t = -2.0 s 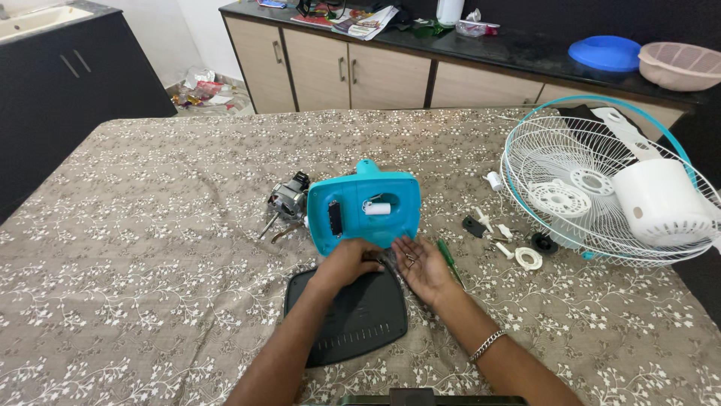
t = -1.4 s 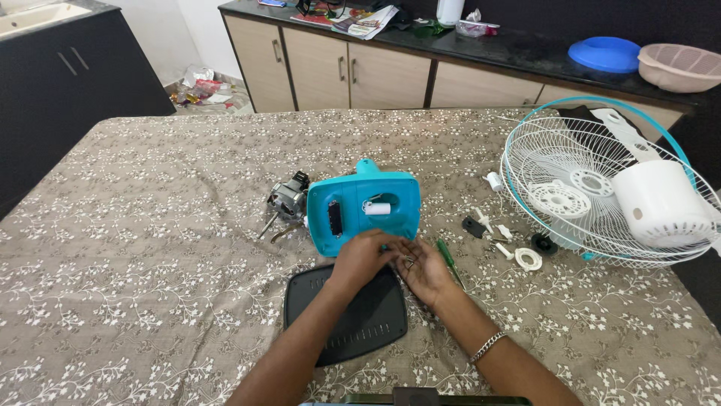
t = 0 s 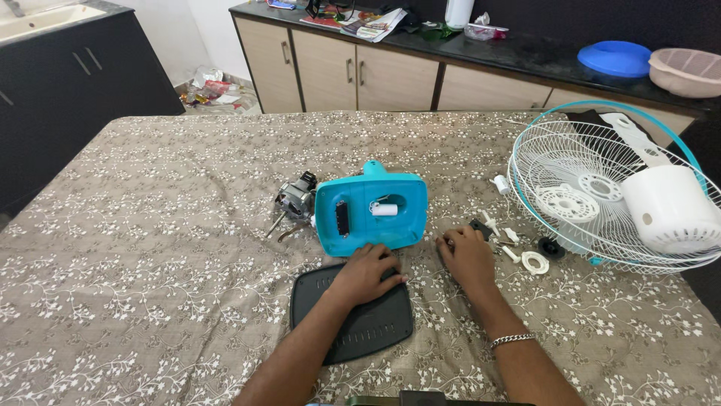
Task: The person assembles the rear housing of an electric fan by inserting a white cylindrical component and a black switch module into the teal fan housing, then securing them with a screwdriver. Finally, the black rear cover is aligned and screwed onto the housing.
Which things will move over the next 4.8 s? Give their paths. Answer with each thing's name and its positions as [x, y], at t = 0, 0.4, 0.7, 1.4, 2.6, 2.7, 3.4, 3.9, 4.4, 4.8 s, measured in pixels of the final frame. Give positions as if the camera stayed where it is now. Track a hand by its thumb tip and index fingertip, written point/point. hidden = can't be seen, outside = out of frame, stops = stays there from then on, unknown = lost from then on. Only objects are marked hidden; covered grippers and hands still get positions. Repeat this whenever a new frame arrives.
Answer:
black vented cover plate: [354, 312] [349, 311] [337, 284] [339, 261] [393, 205] [418, 189] [386, 221] [379, 230] [373, 217] [370, 219]
left hand: [403, 281]/[395, 270] [399, 265]/[389, 258] [343, 213]/[342, 229] [288, 208]/[304, 210] [333, 226]/[316, 201] [355, 241]/[342, 212] [333, 223]/[331, 212] [333, 245]/[327, 216] [318, 231]/[311, 225] [317, 231]/[310, 227]
right hand: [438, 241]/[446, 238] [422, 243]/[431, 237] [400, 250]/[402, 234] [395, 261]/[389, 255] [437, 223]/[442, 210] [440, 227]/[443, 210] [433, 232]/[452, 206] [435, 233]/[438, 224] [430, 227]/[431, 214] [427, 229]/[429, 216]

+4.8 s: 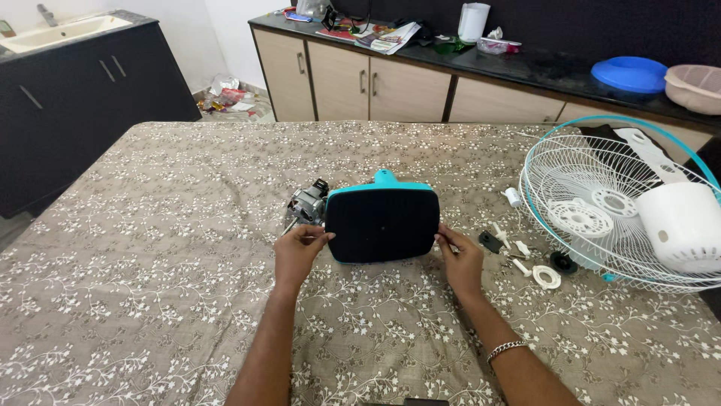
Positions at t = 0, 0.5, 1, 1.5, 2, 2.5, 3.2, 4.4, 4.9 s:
left hand: [330, 236]/[322, 231] [334, 235]/[323, 213] [337, 234]/[334, 217] [341, 230]/[324, 203] [344, 230]/[328, 201] [344, 214]/[336, 203] [349, 210]/[341, 201] [356, 281]/[345, 249] [351, 244]/[331, 208]
right hand: [439, 237]/[440, 224] [432, 239]/[437, 222] [439, 235]/[441, 227] [436, 238]/[440, 229] [432, 231]/[442, 224] [438, 194]/[437, 188] [439, 206]/[435, 200] [417, 271]/[427, 229] [432, 248]/[441, 220]

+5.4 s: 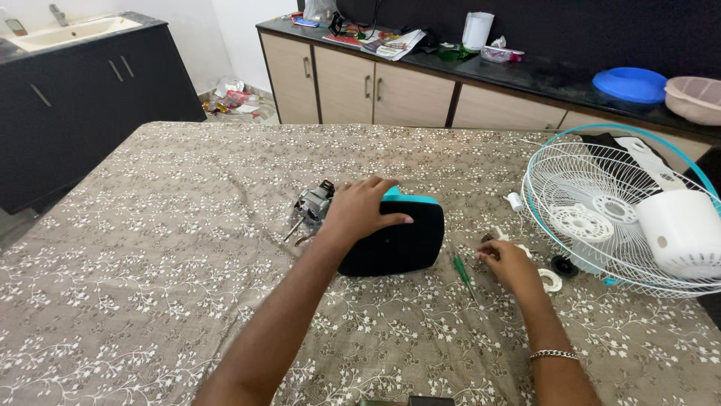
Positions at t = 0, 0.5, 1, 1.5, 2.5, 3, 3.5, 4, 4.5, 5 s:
teal fan housing: [399, 198] [407, 200] [411, 203] [352, 202] stops
green screwdriver: [463, 273] [463, 273] [463, 273] [463, 273] [463, 273] [463, 273] [463, 273] [463, 273] [456, 263] [482, 234]
small metal screw: hidden hidden [488, 251] [463, 229] [433, 213] stops
left hand: [412, 224]/[395, 180] [420, 221]/[398, 200] [421, 227]/[401, 200] [431, 222]/[439, 202] [423, 218]/[430, 199] [425, 219]/[431, 200] [430, 220]/[434, 204] [434, 217]/[432, 209] [430, 215]/[428, 202] [432, 215]/[430, 202]
right hand: [478, 255]/[479, 250] [487, 259]/[488, 252] [488, 253]/[491, 250] [467, 232]/[465, 231] [438, 214]/[434, 212] [435, 215]/[432, 214] [437, 213]/[438, 220] [449, 238]/[461, 246] [454, 270]/[462, 264] [482, 239]/[490, 233]

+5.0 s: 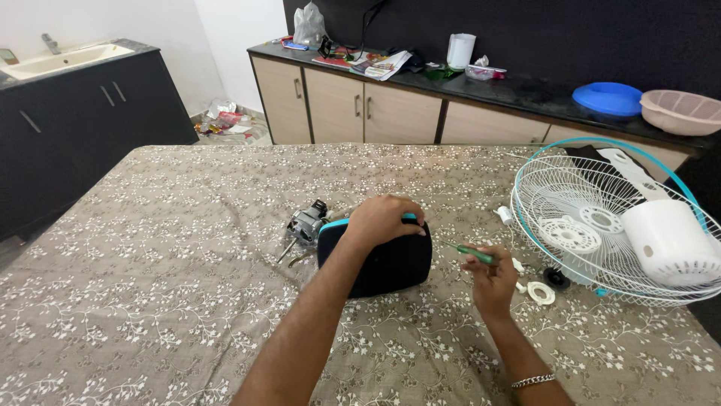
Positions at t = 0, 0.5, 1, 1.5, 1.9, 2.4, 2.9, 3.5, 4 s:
green screwdriver: [472, 253] [441, 245] [436, 253] [436, 253] [438, 242] [428, 237] [433, 238] [431, 239] [426, 239]
right hand: [473, 257]/[480, 250] [435, 248]/[449, 241] [429, 251]/[437, 248] [427, 252]/[436, 249] [437, 252]/[431, 244] [429, 256]/[423, 249] [436, 250]/[437, 245] [429, 252]/[430, 248] [424, 260]/[420, 256]

